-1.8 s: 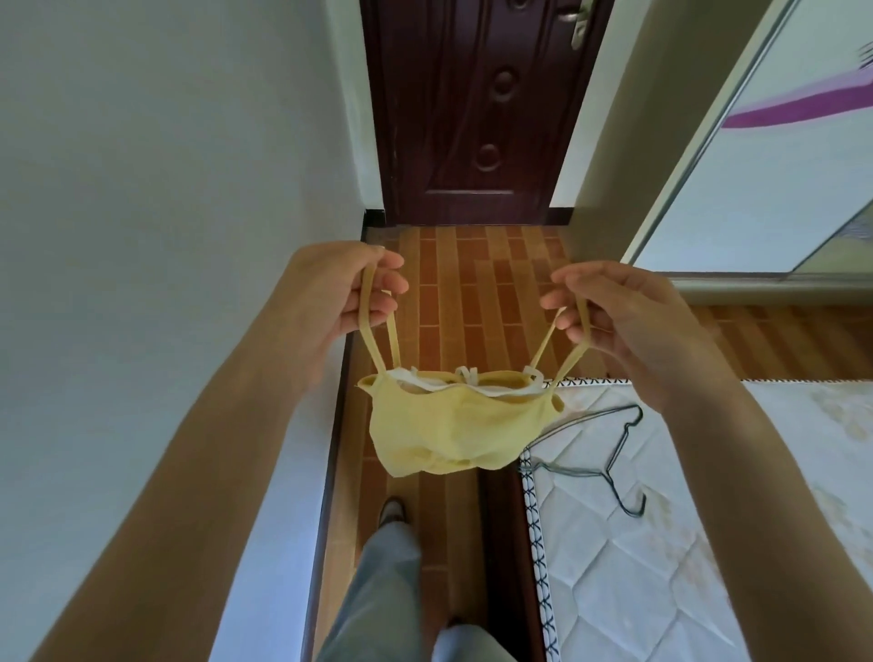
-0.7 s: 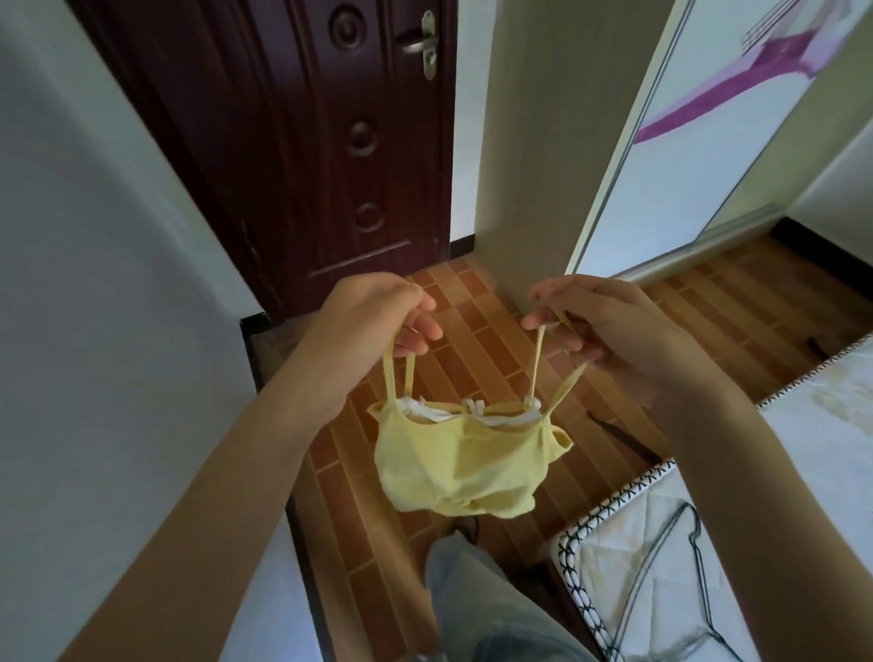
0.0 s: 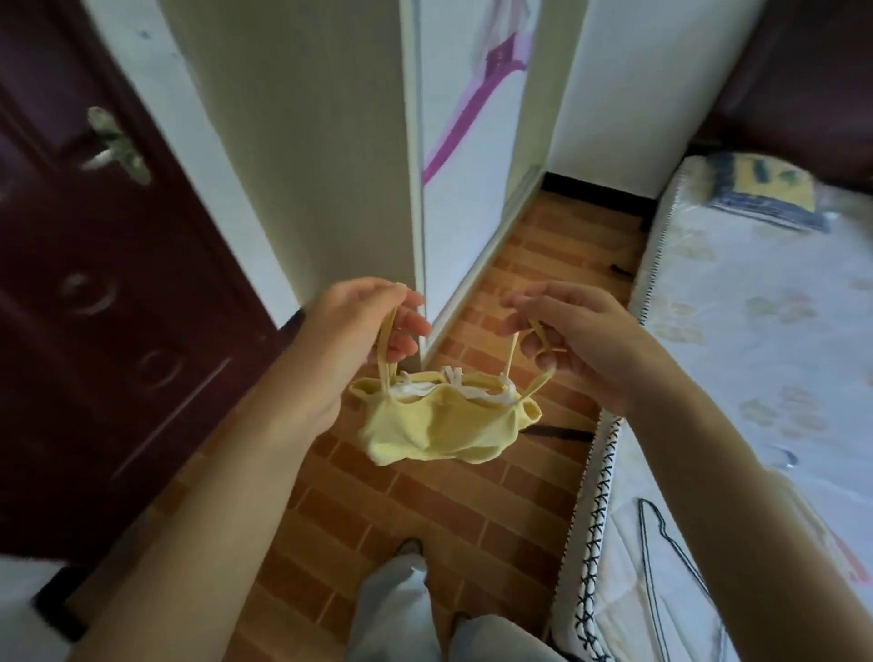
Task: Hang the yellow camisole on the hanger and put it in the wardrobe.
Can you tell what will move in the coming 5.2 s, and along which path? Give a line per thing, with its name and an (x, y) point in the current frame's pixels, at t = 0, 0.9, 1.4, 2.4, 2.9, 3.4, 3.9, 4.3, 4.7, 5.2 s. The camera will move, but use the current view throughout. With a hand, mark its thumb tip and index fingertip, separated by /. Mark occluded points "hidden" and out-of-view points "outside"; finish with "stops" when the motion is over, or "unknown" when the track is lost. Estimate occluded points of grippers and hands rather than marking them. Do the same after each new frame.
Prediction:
yellow camisole: (443, 423) (608, 361) (713, 356) (697, 446) (710, 458) (707, 464) (715, 455) (731, 409) (781, 320) (784, 248)
black wire hanger: (675, 580) (675, 580) (675, 580) (675, 580) (675, 580) (688, 616) (708, 607) (795, 585) outside outside
left hand: (398, 291)/(423, 305) (673, 236)/(677, 256) (763, 278)/(764, 296) (770, 408)/(771, 417) (767, 441)/(770, 451) (760, 455)/(766, 464) (770, 430)/(776, 440) (808, 373)/(812, 384) outside outside
right hand: (514, 303)/(496, 308) (780, 371)/(763, 361) (836, 410)/(822, 398) (766, 550)/(760, 544) (736, 627)/(736, 627) (730, 640)/(726, 639) (733, 625)/(730, 623) (783, 547)/(778, 567) outside outside

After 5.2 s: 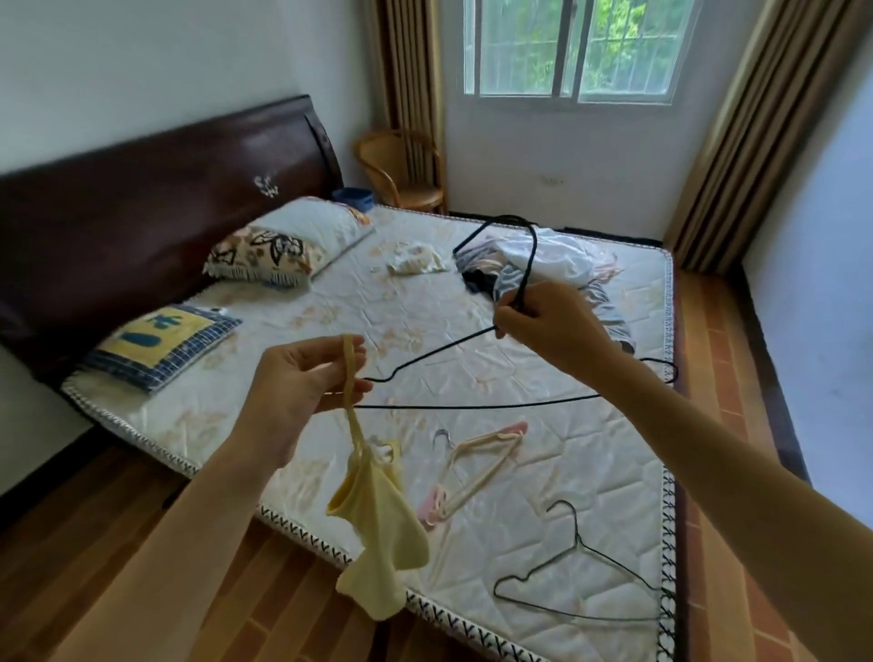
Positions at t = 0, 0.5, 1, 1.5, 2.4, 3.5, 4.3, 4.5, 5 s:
yellow camisole: (378, 521) (360, 547) (400, 541) (427, 552) (414, 557) (411, 469) (407, 540) (412, 540) (421, 552)
black wire hanger: (507, 358) (524, 344) (518, 348) (525, 324) (556, 319) (594, 312) (562, 344) (546, 347) (541, 347)
left hand: (359, 359)/(367, 343) (369, 374)/(349, 323) (374, 364)/(347, 348) (373, 371)/(397, 384) (455, 474)/(424, 509) (349, 315)/(372, 280) (377, 375)/(379, 289) (410, 393)/(409, 304) (429, 353)/(420, 343)
right hand: (497, 311)/(502, 337) (507, 278)/(550, 312) (510, 261)/(547, 307) (537, 229)/(570, 276) (577, 228)/(607, 278) (624, 225)/(648, 277) (579, 260)/(614, 308) (567, 259)/(599, 308) (549, 252)/(581, 302)

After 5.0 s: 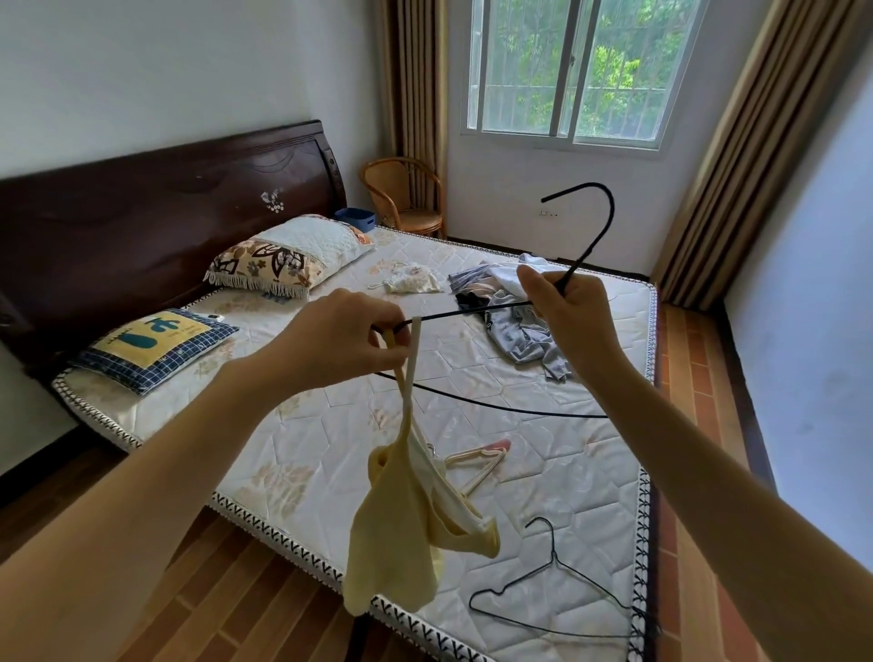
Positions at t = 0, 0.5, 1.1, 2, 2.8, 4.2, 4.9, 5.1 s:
yellow camisole: (400, 525) (396, 506) (375, 480) (359, 487) (340, 480) (420, 457) (410, 453) (401, 458)
black wire hanger: (511, 348) (511, 345) (464, 287) (455, 279) (369, 268) (413, 293) (404, 288) (401, 284)
left hand: (417, 352)/(410, 342) (410, 326)/(408, 324) (366, 292)/(369, 292) (330, 270)/(336, 264) (242, 289)/(242, 280) (276, 335)/(289, 326) (280, 324)/(289, 318) (274, 323)/(283, 317)
right hand: (525, 271)/(549, 313) (524, 269)/(546, 310) (518, 261)/(534, 273) (402, 446)/(399, 427) (507, 379)/(508, 387) (562, 274)/(544, 278) (510, 259)/(493, 272) (502, 286)/(496, 277)

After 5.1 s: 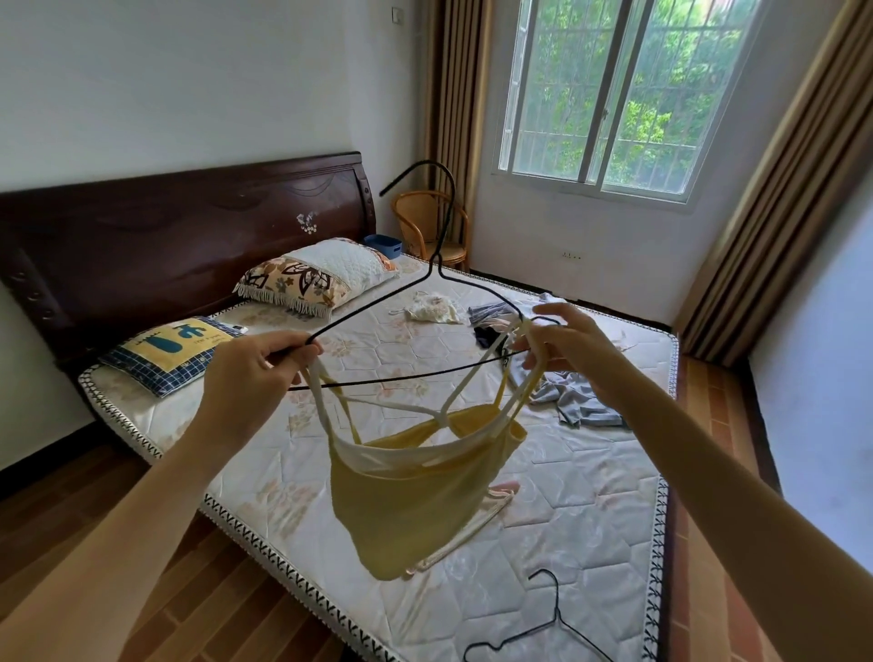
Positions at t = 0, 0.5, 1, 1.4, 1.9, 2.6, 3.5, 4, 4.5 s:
yellow camisole: (416, 494) (407, 498) (406, 490) (296, 507) (79, 504) outside outside outside outside
black wire hanger: (432, 321) (447, 331) (388, 309) (245, 302) outside outside outside outside outside
left hand: (309, 347)/(318, 343) (324, 354)/(334, 338) (266, 343)/(264, 337) (66, 345)/(77, 351) outside outside outside outside outside
right hand: (530, 331)/(524, 321) (517, 347)/(524, 315) (487, 298)/(477, 294) (354, 279)/(348, 277) (105, 266)/(105, 263) outside outside outside outside

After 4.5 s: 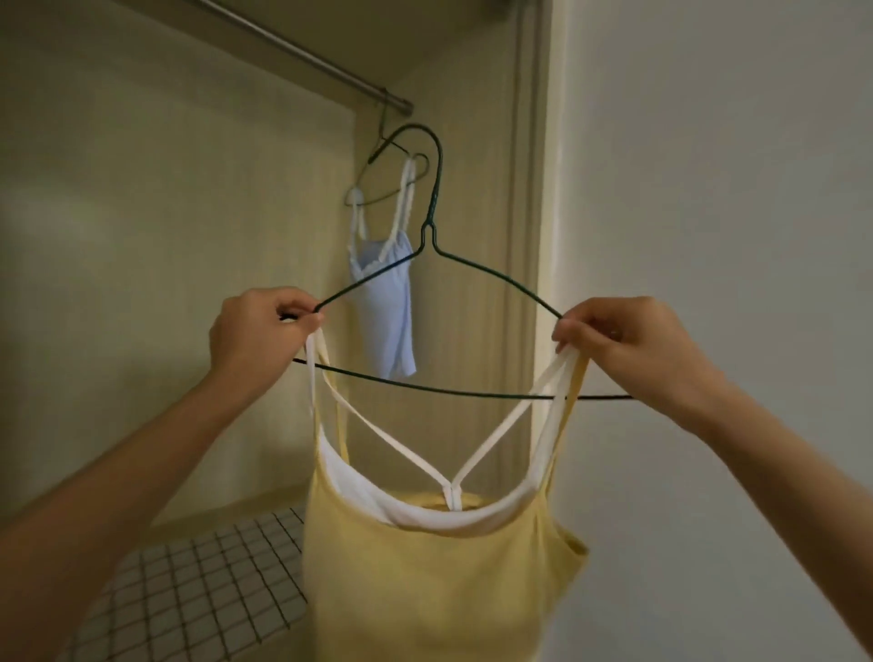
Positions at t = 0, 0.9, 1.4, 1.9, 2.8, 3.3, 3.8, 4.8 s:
yellow camisole: (436, 580) (299, 409) (306, 346) (339, 304) (348, 309) (362, 317) (362, 325) hidden
black wire hanger: (434, 314) (324, 207) (325, 167) (364, 148) (371, 160) (374, 170) (373, 155) hidden
left hand: (321, 312)/(324, 309) (330, 203)/(347, 221) (340, 154)/(346, 181) (370, 149)/(382, 168) (374, 146)/(386, 169) (378, 153)/(388, 175) (361, 157)/(352, 159) unknown
right hand: (558, 323)/(551, 346) (353, 233)/(359, 219) (323, 171)/(323, 162) (355, 159)/(356, 162) (373, 155)/(371, 154) (377, 159)/(365, 154) (379, 147)/(385, 119) outside

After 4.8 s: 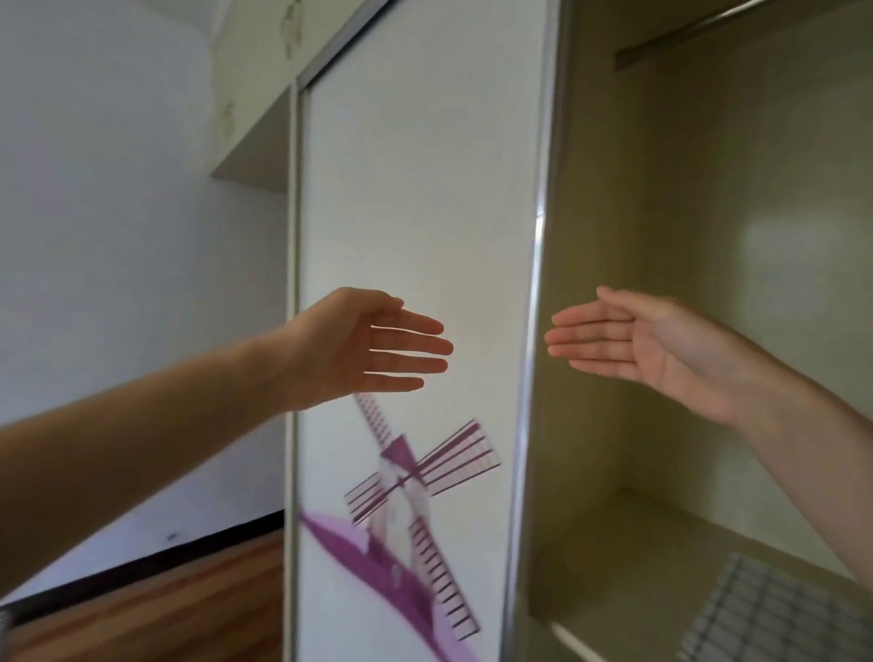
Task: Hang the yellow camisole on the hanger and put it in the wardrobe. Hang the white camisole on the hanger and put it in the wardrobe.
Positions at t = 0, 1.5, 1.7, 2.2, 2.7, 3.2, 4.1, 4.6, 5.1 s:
left hand: (398, 314)/(440, 341) outside/(17, 492) outside/(10, 452) (36, 411)/(67, 416) (113, 376)/(135, 382) (123, 370)/(142, 374) (31, 371)/(51, 373) outside/(2, 380) outside
right hand: (594, 294)/(554, 324) (174, 427)/(142, 457) (142, 404)/(108, 429) (156, 392)/(133, 410) (194, 367)/(176, 379) (194, 363)/(177, 374) (105, 362)/(92, 371) (57, 363)/(49, 373) outside

